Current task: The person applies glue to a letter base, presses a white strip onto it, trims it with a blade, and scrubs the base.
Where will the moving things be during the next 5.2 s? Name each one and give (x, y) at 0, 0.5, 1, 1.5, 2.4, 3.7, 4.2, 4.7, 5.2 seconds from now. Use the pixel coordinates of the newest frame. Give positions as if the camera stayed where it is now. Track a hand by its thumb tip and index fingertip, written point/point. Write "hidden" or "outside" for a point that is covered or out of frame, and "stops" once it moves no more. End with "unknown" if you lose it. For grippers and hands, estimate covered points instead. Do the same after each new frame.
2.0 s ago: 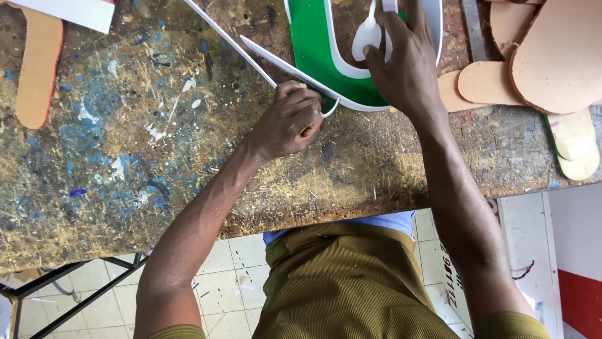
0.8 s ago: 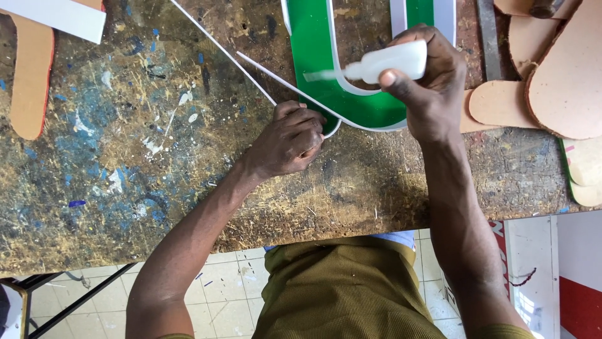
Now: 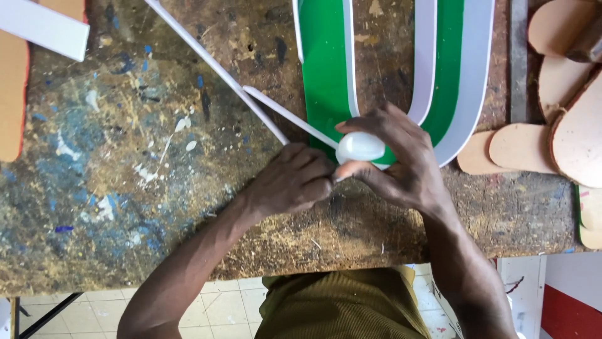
small white glue bottle: (360, 148) (354, 154) (350, 154) (347, 154) (454, 104) (385, 78) stops
green letter base with white walls: (381, 99) (381, 99) (381, 99) (381, 99) (381, 99) (383, 81) (372, 72) (368, 78) (369, 79)
long white strip: (235, 87) (219, 72) (214, 65) (218, 70) (225, 79) (234, 108) (237, 109) (212, 122) (212, 120)
left hand: (324, 176)/(326, 188) (328, 179)/(326, 188) (333, 180)/(329, 183) (332, 176)/(326, 185) (331, 173)/(321, 183) (339, 180)/(325, 193) (341, 176)/(336, 178) (327, 173)/(322, 168) (327, 170)/(322, 175)
right hand: (342, 172)/(346, 132) (347, 171)/(344, 133) (342, 168)/(335, 135) (350, 165)/(332, 137) (431, 124)/(486, 99) (360, 173)/(354, 175) (350, 185)/(363, 183) (351, 188)/(362, 182) (347, 189)/(361, 183)

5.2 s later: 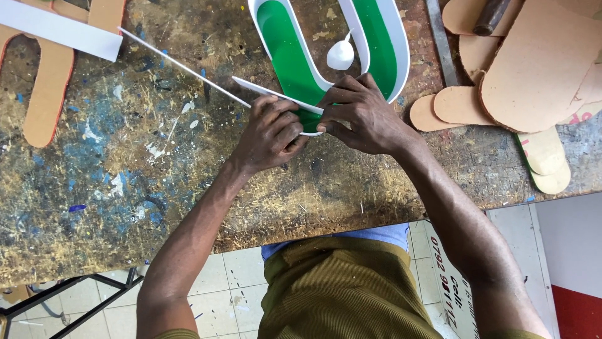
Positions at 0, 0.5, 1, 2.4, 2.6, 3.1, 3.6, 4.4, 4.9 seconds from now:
green letter base with white walls: (334, 66) (333, 65) (336, 60) (343, 70) stops
long white strip: (212, 85) (212, 77) (217, 72) (245, 109) (244, 106) (243, 103) (235, 84) (245, 75) (246, 73)
left hand: (304, 131)/(299, 132) (306, 134)/(304, 130) (305, 133)/(301, 130) (334, 149)/(332, 149) (331, 148)/(328, 149) (316, 144)/(325, 138) (309, 136)/(326, 137) (314, 137)/(324, 142) (320, 132)/(324, 140)
right hand: (315, 127)/(327, 125) (314, 139)/(323, 126) (319, 136)/(323, 125) (361, 140)/(346, 118) (356, 138)/(333, 117) (362, 145)/(347, 135) (349, 147)/(343, 142) stops

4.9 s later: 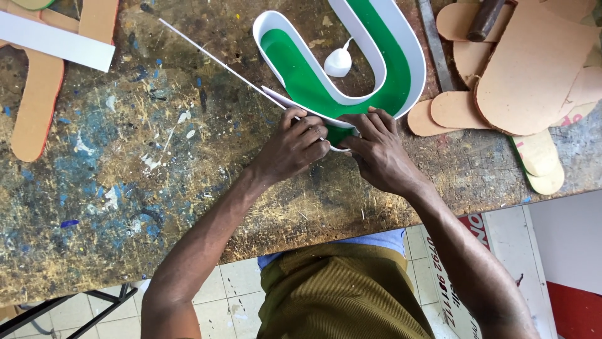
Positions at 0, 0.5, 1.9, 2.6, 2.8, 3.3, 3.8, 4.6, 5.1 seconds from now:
small white glue bottle: (338, 62) (338, 62) (338, 62) (336, 65) (343, 59) (389, 72) (357, 113) (351, 110) (350, 117)
left hand: (319, 139)/(325, 147) (317, 142)/(325, 149) (319, 145)/(324, 150) (308, 145)/(325, 149) (306, 145)/(325, 149) (322, 147)/(319, 147) (308, 160)/(323, 148) (319, 144)/(325, 142) (318, 145)/(326, 142)
right hand: (345, 155)/(344, 148) (344, 154)/(341, 146) (357, 146)/(341, 137) (330, 72)/(349, 73) (353, 68)/(345, 21) (370, 83)/(393, 55) (341, 115)/(347, 106) (337, 108)/(344, 95) (341, 117)/(347, 103)

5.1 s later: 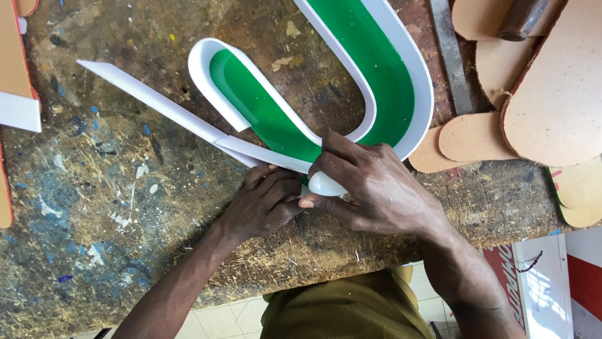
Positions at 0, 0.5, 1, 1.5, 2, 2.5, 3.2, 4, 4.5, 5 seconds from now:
small white glue bottle: (327, 184) (379, 133) (322, 131) stops
long white strip: (196, 125) (196, 132) (197, 140) (201, 162) (192, 181) (178, 198) (205, 304) stops
left hand: (297, 198)/(305, 199) (291, 193)/(296, 205) (298, 190)/(298, 195) (295, 184)/(299, 195) (299, 188)/(300, 198) (312, 209)/(304, 202) (299, 173)/(298, 156) (231, 161)/(236, 154) (240, 148)/(244, 140) (255, 150)/(245, 139)
right hand: (312, 195)/(319, 174) (354, 154)/(361, 125) (323, 145)/(318, 125) (355, 138)/(338, 106) (336, 164)/(322, 167) (333, 208)/(322, 199) (335, 210)/(337, 179) (332, 212)/(335, 179) (331, 207)/(332, 174) (332, 204)/(333, 172)

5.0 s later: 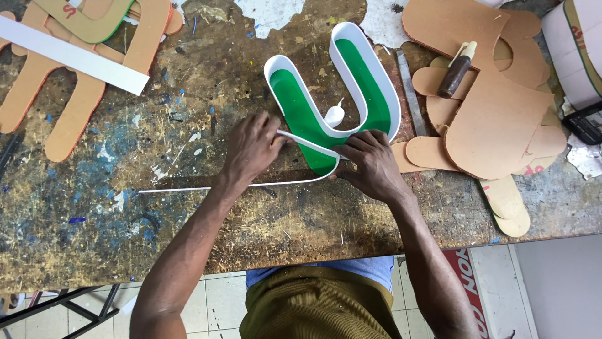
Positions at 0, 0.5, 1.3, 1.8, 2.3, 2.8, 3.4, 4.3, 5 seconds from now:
green letter base with white walls: (334, 108) (336, 106) (336, 111) (336, 117) (335, 120) (337, 123) (338, 124) stops
long white strip: (246, 186) (246, 186) (239, 125) (238, 123) (245, 123) (255, 122) (258, 121) (252, 123) (270, 123)
left hand: (282, 136)/(278, 126) (312, 144)/(307, 133) (286, 160)/(295, 159) (286, 162)/(297, 160) (288, 152)/(294, 156) (296, 151)/(299, 154) (295, 155)/(300, 157) (297, 157)/(305, 151) (300, 152)/(304, 151)
right hand: (331, 174)/(335, 151) (329, 173)/(335, 149) (329, 168)/(326, 142) (335, 160)/(326, 162) (326, 163)/(330, 162) (326, 161)/(330, 161) (327, 163)/(321, 163) (326, 162)/(316, 164) (336, 166)/(312, 164)

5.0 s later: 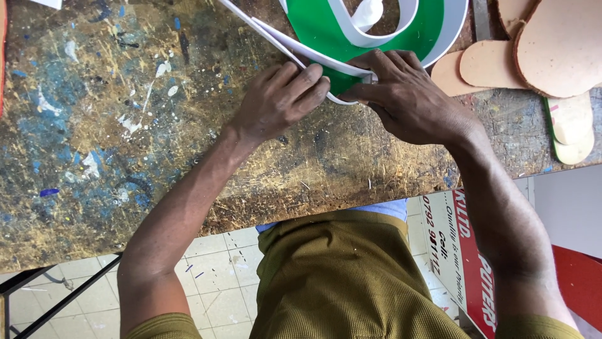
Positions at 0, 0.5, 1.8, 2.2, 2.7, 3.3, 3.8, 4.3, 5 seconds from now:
green letter base with white walls: (370, 36) (370, 34) (376, 25) (379, 22) outside outside (362, 0) outside (367, 0)
long white strip: (273, 40) (283, 35) (288, 21) (290, 19) outside outside outside outside outside
orange utility knife: hidden hidden outside outside outside outside outside (403, 18) (455, 25)
left hand: (316, 79)/(323, 78) (320, 87)/(328, 83) (340, 94)/(329, 91) (348, 90)/(339, 89) (347, 90)/(338, 88) (331, 95)/(337, 47) (312, 102)/(317, 74) (339, 90)/(339, 59) (345, 89)/(343, 71)
right hand: (371, 99)/(338, 98) (376, 99)/(340, 98) (369, 97)/(346, 96) (363, 94)/(351, 80) (361, 82)/(344, 63) (167, 54)/outside (158, 32)/(143, 18) (413, 2)/outside (474, 47)/outside

